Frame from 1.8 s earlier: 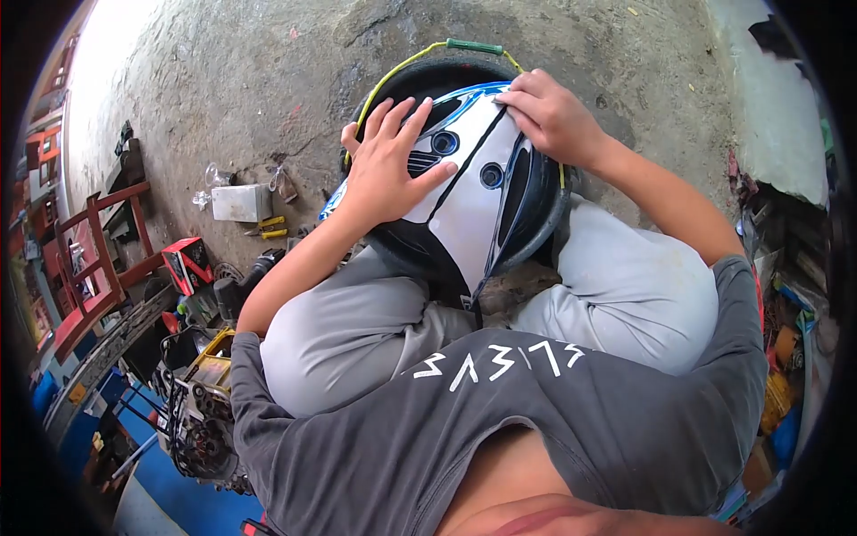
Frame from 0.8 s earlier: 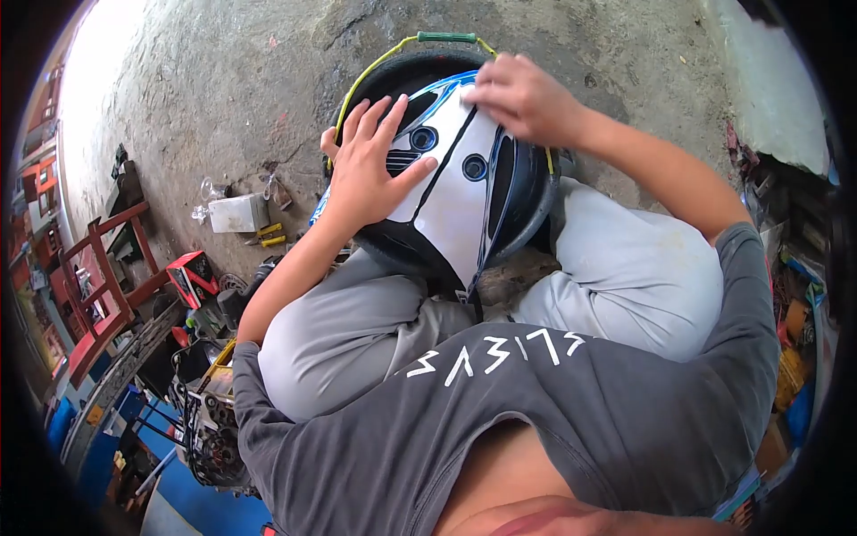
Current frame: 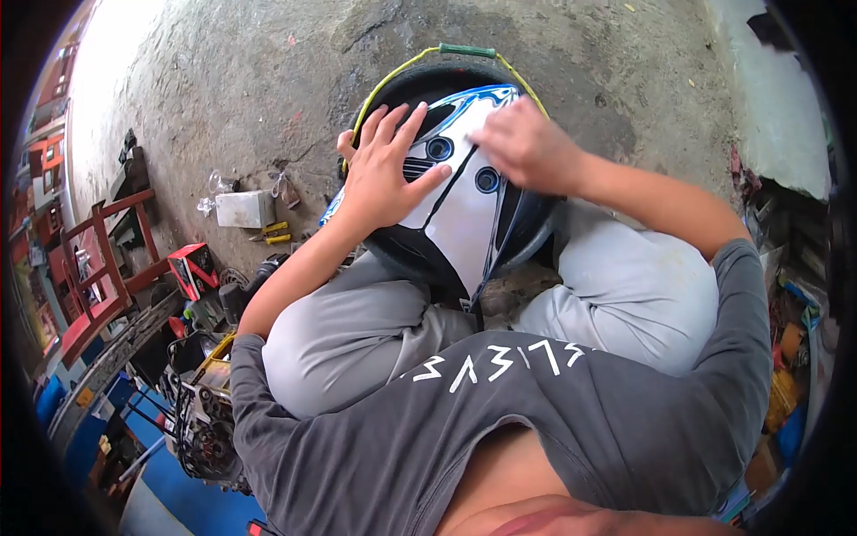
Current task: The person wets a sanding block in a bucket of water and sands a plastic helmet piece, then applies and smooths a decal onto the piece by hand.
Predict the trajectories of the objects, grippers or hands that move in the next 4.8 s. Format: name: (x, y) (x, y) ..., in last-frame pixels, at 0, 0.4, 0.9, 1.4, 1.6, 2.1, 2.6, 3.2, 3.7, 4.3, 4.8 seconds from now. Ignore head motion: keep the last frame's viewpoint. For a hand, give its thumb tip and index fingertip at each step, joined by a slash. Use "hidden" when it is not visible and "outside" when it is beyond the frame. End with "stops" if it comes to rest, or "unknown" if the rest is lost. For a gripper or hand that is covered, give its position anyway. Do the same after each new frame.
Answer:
white, black and blue plastic shell piece: (455, 190) (453, 188) (453, 192) (452, 192) (452, 194) (450, 207) (450, 210) (449, 205) (450, 205) (450, 197) (452, 181)
left hand: (445, 171)/(422, 106) (448, 171)/(422, 105) (447, 171)/(422, 106) (443, 172)/(419, 106) (442, 169)/(421, 107) (439, 162)/(421, 108) (440, 162)/(420, 109) (439, 162)/(421, 107) (415, 91)/(388, 22) (444, 118)/(410, 47) (442, 114)/(417, 47)
right hand: (491, 155)/(473, 139) (484, 168)/(466, 160) (496, 136)/(478, 125) (499, 147)/(474, 137) (498, 152)/(475, 138) (486, 125)/(482, 115) (525, 126)/(510, 111) (502, 120)/(490, 107) (532, 69)/(514, 64) (515, 124)/(498, 121) (501, 134)/(485, 115)

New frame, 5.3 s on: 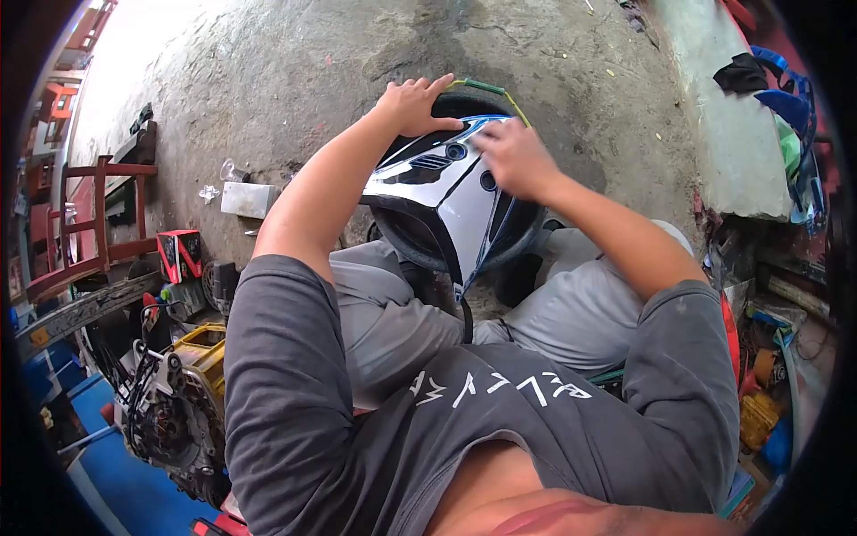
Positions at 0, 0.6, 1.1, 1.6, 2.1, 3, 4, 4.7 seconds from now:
white, black and blue plastic shell piece: (459, 182) (460, 180) (465, 177) (464, 179) (452, 164) (471, 168) (474, 180) (474, 179)
small dark sanding block: hidden (478, 170) (483, 164) (505, 159) (536, 153) (513, 152) (492, 144) hidden
left hand: (461, 129)/(449, 74) (443, 123)/(467, 79) (449, 147)/(451, 129) (461, 165)/(440, 134) (457, 128)/(462, 92) (448, 138)/(448, 111) (467, 134)/(468, 113) (469, 152)/(479, 111)
right hand: (488, 159)/(476, 142) (485, 178)/(476, 166) (480, 172)/(479, 153) (472, 172)/(475, 165) (552, 155)/(547, 154) (516, 158)/(517, 146) (509, 149)/(497, 137) (497, 150)/(494, 136)

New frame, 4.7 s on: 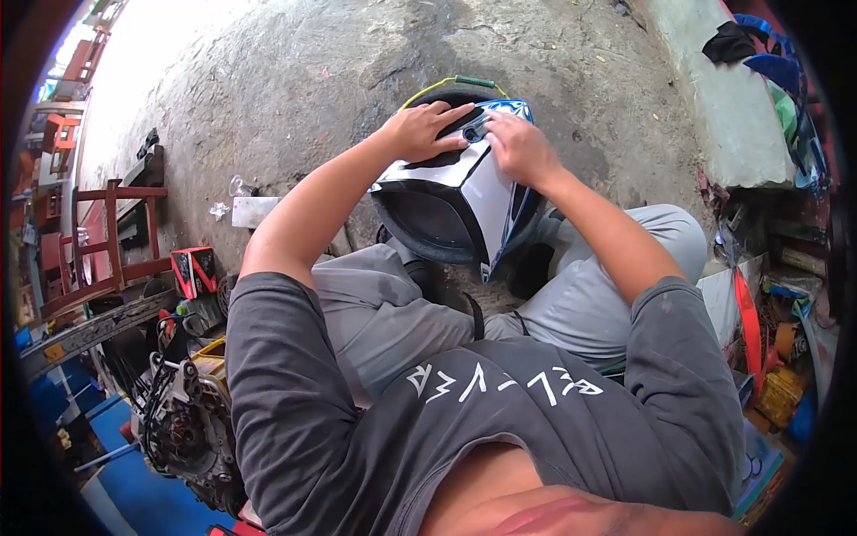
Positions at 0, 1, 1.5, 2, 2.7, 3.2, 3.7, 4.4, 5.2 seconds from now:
small dark sanding block: hidden hidden (506, 121) (500, 122) (506, 121) (493, 129) (511, 116) (496, 144) (484, 136)
left hand: (465, 143)/(471, 104) (466, 150)/(474, 105) (466, 150)/(473, 104) (466, 150)/(473, 104) (466, 150)/(473, 105) (464, 150)/(472, 104) (466, 150)/(473, 103) (449, 134)/(440, 135) (462, 122)/(448, 115)
right hand: (492, 138)/(488, 126) (495, 137)/(493, 122) (506, 126)/(509, 114) (493, 127)/(503, 122) (498, 126)/(507, 120) (494, 132)/(497, 125) (508, 120)/(513, 115) (491, 149)/(494, 145) (484, 139)/(484, 129)

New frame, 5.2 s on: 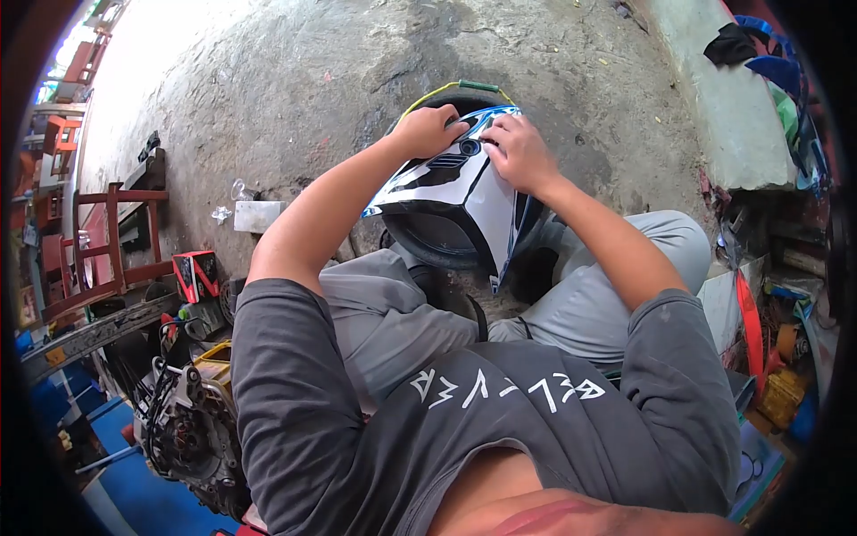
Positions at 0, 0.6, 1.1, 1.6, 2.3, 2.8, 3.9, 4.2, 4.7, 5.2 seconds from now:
small dark sanding block: (489, 142) (503, 128) hidden hidden hidden hidden hidden hidden hidden hidden
left hand: (466, 127)/(452, 120) (463, 130)/(439, 87) (462, 134)/(441, 88) (461, 135)/(450, 111) (453, 128)/(441, 117) (451, 127)/(440, 116) (460, 131)/(474, 108) stops
right hand: (489, 145)/(488, 134) (498, 133)/(497, 123) (487, 148)/(486, 139) (479, 158)/(476, 149) (480, 158)/(474, 142) (475, 160)/(473, 131) (486, 148)/(484, 128) (494, 140)/(498, 118) (485, 154)/(482, 130) (484, 158)/(477, 137)

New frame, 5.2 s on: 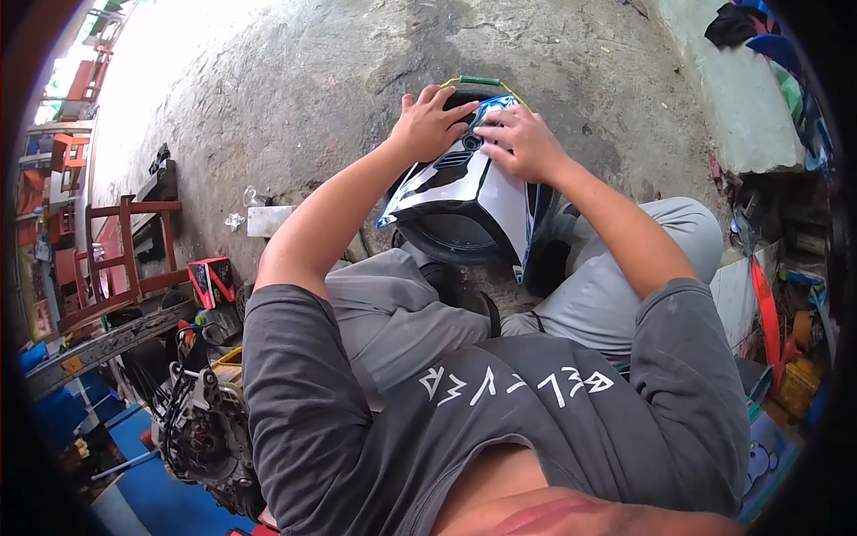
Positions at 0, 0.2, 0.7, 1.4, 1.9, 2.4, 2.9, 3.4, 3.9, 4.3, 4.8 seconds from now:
right hand: (488, 153)/(481, 131) (495, 137)/(493, 117) (484, 154)/(481, 140) (500, 130)/(501, 121) (494, 151)/(487, 142) (505, 144)/(491, 136) (515, 128)/(503, 118) (498, 142)/(489, 133) (495, 143)/(484, 125) (495, 141)/(486, 121) (506, 126)/(502, 108)

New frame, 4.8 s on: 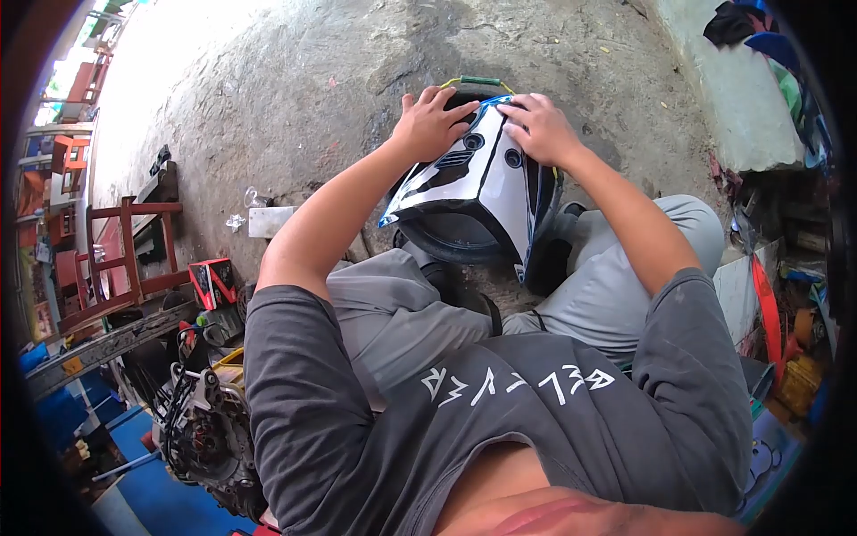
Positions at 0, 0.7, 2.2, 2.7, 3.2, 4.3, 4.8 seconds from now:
right hand: (506, 126)/(503, 107) (502, 131)/(505, 108) (499, 148)/(503, 113) (489, 160)/(486, 129) (495, 141)/(500, 109) (492, 151)/(496, 118) (493, 145)/(500, 112)

